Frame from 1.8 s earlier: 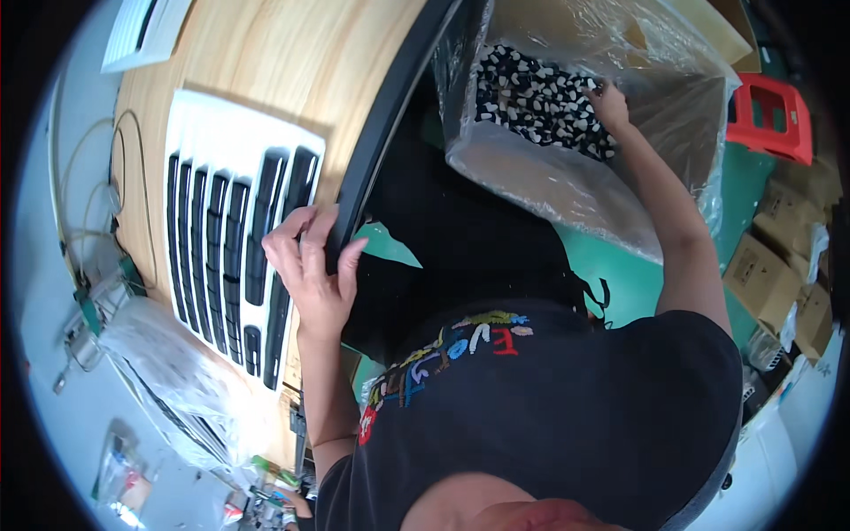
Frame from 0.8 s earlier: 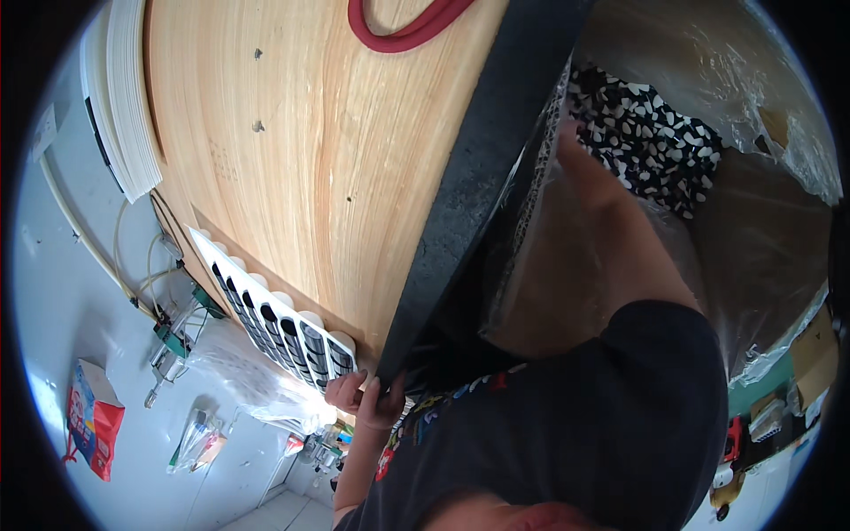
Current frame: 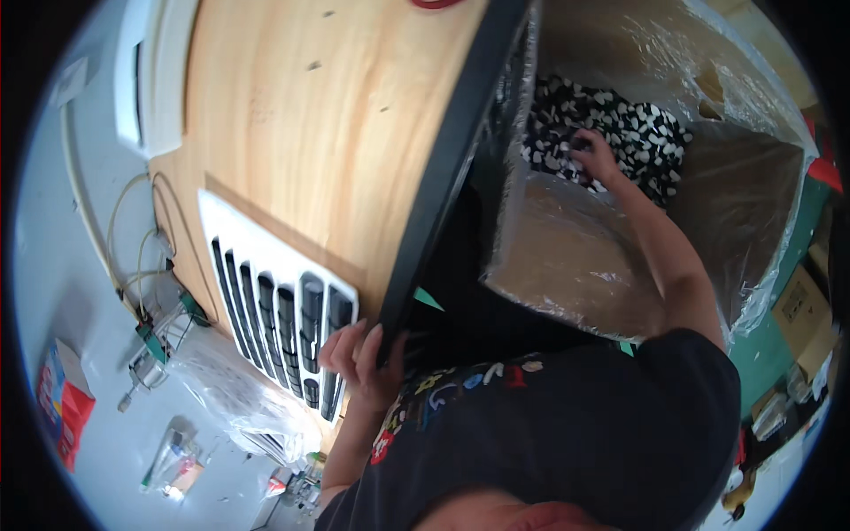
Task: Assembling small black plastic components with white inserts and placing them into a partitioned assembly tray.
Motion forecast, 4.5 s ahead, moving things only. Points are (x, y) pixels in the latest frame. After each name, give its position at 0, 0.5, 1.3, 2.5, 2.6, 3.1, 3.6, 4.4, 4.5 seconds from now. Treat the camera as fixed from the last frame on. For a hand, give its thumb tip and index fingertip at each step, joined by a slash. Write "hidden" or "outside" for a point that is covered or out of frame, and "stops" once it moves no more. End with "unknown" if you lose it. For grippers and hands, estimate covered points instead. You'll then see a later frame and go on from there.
handful of black-and-white inserts: (582, 143) (301, 149) (334, 152) (334, 152) (334, 152) (334, 152) (334, 152) hidden hidden
handful of black-and-white inserts: hidden hidden hidden hidden hidden (622, 126) (267, 145) hidden hidden
left hand: (397, 335)/(378, 329) (406, 326)/(386, 310) (386, 335)/(364, 328) (394, 348)/(366, 348) (395, 344)/(370, 345) (401, 327)/(381, 316) (411, 355)/(397, 346) (348, 399)/(338, 404) (337, 400)/(326, 403)
right hand: (572, 153)/(575, 136) (309, 153)/(304, 131) (601, 148)/(620, 127) (558, 174)/(555, 147) (562, 174)/(559, 147) (607, 158)/(610, 126) (300, 170)/(262, 126) (326, 189)/(326, 172) (327, 188)/(328, 173)

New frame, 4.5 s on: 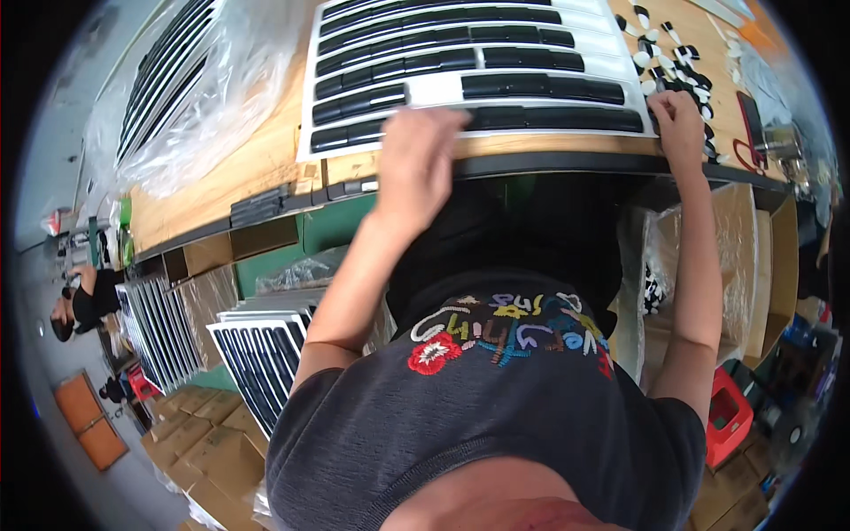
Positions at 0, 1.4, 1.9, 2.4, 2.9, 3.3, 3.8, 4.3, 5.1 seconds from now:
black plastic cap: (386, 97) (495, 128) (545, 189) (532, 184) (643, 89) (595, 90) stops
white insert with black base: hidden (545, 128) (574, 191) (556, 186) (662, 93) (614, 92) stops
black plastic cap: (351, 105) (351, 105) (351, 105) (351, 105) (358, 92) (365, 91) (511, 117) (555, 156) (526, 161)
white insert with black base: hidden hidden hidden hidden hidden hidden (652, 79) (589, 168) (559, 160)
left hand: (446, 136)/(458, 120) (491, 124)/(501, 112) (549, 181)/(555, 177) (540, 175)/(538, 169) (357, 104)/(370, 92) (381, 97)/(372, 88) (505, 116)/(509, 97) (562, 161)/(561, 144) (537, 162)/(530, 149)
right hand: (653, 100)/(656, 100) (555, 142)/(563, 113) (595, 81)/(514, 112) (570, 93)/(517, 118) (657, 85)/(661, 88) (621, 83)/(628, 91) (642, 75)/(640, 72) (592, 113)/(576, 116) (582, 107)/(543, 114)

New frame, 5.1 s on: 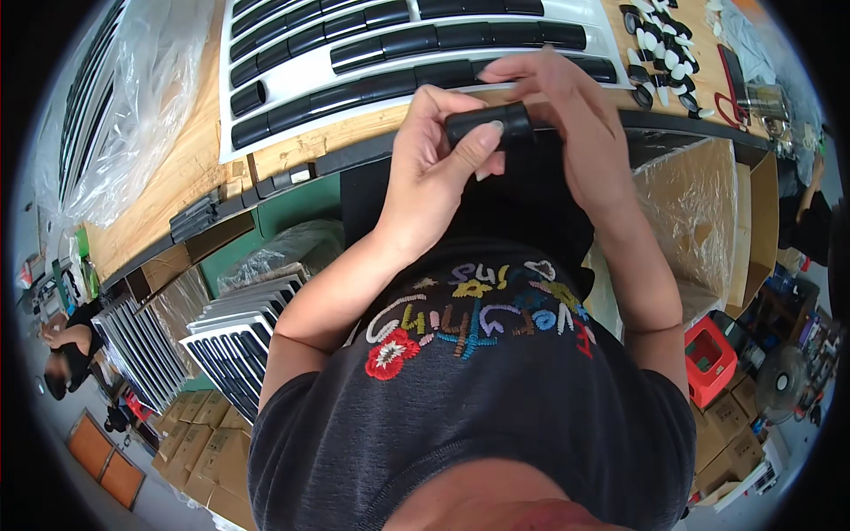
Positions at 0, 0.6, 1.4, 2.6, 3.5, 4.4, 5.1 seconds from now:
black plastic cap: (478, 129) (463, 132) (433, 130) (482, 135) (483, 44) hidden hidden
white insert with black base: (521, 125) (514, 127) (506, 124) (537, 139) hidden hidden hidden
black plastic cap: (248, 98) (248, 98) (248, 98) (248, 98) (260, 80) (336, 81) (518, 92)
left hand: (492, 129)/(483, 113) (478, 131)/(479, 107) (468, 129)/(466, 103) (514, 135)/(514, 116) (259, 95)/(274, 81) (332, 77)/(319, 59) (505, 89)/(516, 74)
right hand: (549, 60)/(498, 69) (523, 124)/(517, 104) (516, 123)/(511, 98) (539, 45)/(488, 62) (494, 56)/(470, 28) (587, 41)/(591, 47) (657, 83)/(658, 71)

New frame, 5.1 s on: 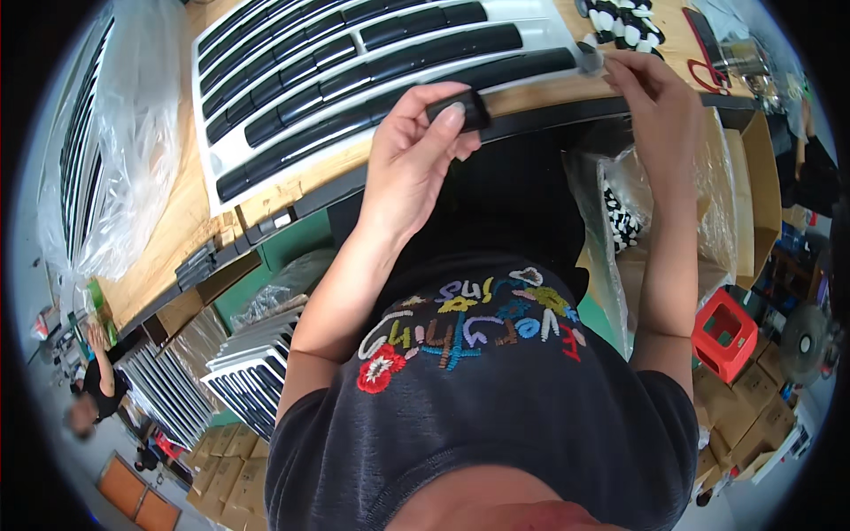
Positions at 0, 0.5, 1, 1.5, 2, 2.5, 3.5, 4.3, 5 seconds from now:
black plastic cap: (458, 113) (434, 112) (423, 110) (415, 113) (423, 160) (435, 177) hidden hidden hidden
white insert with black base: (588, 57) (532, 37) (530, 42) (480, 80) (495, 134) (500, 160) hidden hidden hidden
black plastic cap: hidden hidden hidden hidden hidden hidden hidden (468, 79) (488, 175)
white insert with black base: hidden hidden hidden hidden hidden hidden (590, 48) (525, 70) (528, 175)
left hand: (453, 109)/(464, 90) (430, 105)/(437, 92) (426, 102)/(433, 88) (428, 105)/(433, 88) (457, 146)/(464, 127) (487, 166)/(483, 153) (461, 12)/outside (490, 85)/(486, 58) (511, 177)/(513, 146)
right hand: (618, 66)/(618, 52) (559, 26)/(561, 13) (550, 32)/(550, 23) (512, 83)/(512, 68) (506, 25)/(459, 54) (480, 66)/(440, 98) (594, 17)/(596, 7) (551, 65)/(536, 63) (512, 55)/(440, 104)

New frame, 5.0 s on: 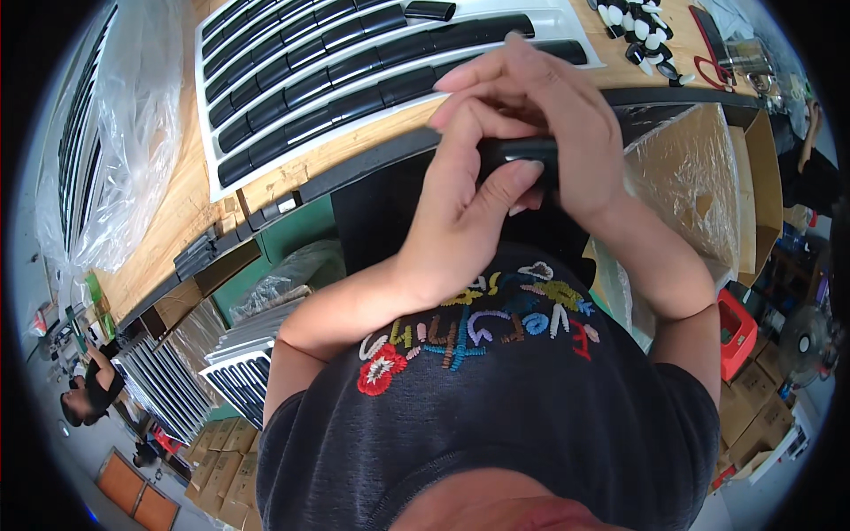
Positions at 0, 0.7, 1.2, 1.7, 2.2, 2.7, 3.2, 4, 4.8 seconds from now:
black plastic cap: (509, 157) (565, 24) (540, 26) stops
white insert with black base: (549, 158) (588, 22) (560, 25) stops
black plastic cap: (429, 11) (442, 10) (431, 3) (499, 50) (600, 90) (623, 60) (615, 61) outside (567, 139)
white insert with black base: hidden hidden hidden (646, 48) hidden hidden hidden hidden (599, 146)
left hand: (528, 161)/(529, 131) (431, 10)/outside (437, 18)/outside (506, 71)/(500, 39) (561, 104)/(555, 54) (515, 89)/(514, 71) (514, 93)/(515, 82) (507, 82)/(510, 74) (584, 154)/(587, 137)
right hand: (532, 39)/(456, 87) (587, 15)/(586, 14) (596, 6)/outside (668, 43)/(670, 35) (594, 98)/(586, 63) (630, 62)/(627, 41) (630, 63)/(628, 47) outside (541, 24)/(515, 47)

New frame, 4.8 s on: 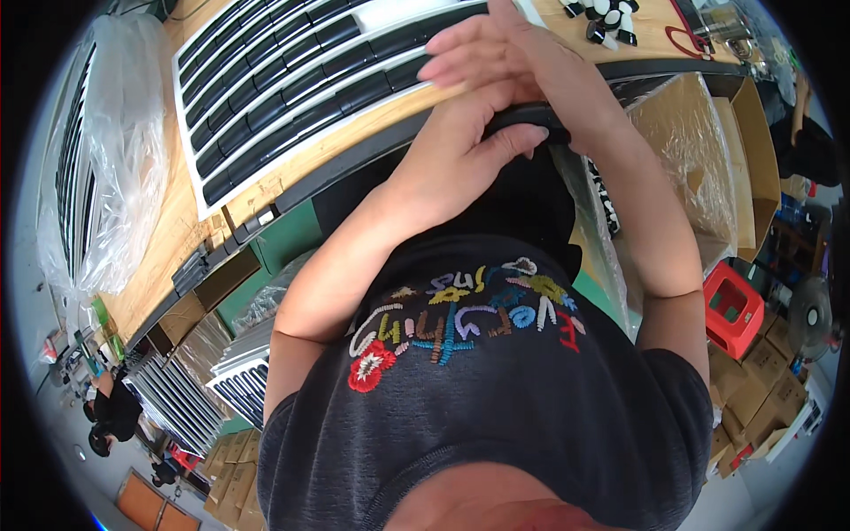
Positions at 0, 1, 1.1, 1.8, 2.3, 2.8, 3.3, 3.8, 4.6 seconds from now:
black plastic cap: (523, 123) outside stops
white insert with black base: (558, 127) outside stops
black plastic cap: (339, 32) (344, 26) (345, 22) (411, 62) (408, 94) (412, 136) (360, 122) (367, 134) (371, 45)
white insert with black base: hidden hidden (575, 3) (540, 27) (447, 76) (451, 128) (399, 103) (407, 116) (398, 33)
left hand: (539, 137)/(543, 120) (337, 37)/(354, 22) (345, 33)/(354, 20) (417, 58)/(419, 40) (427, 91)/(432, 76) (423, 121)/(436, 109) (388, 109)/(384, 99) (393, 126)/(386, 108) (359, 53)/(348, 37)
right hand: (473, 12)/(455, 40) (528, 26)/(546, 26) (570, 15)/(584, 13) (564, 18)/(564, 7) (469, 68)/(460, 53) (438, 10)/(387, 74) (421, 100)/(419, 84) (424, 103)/(419, 86) (406, 23)/(404, 16)

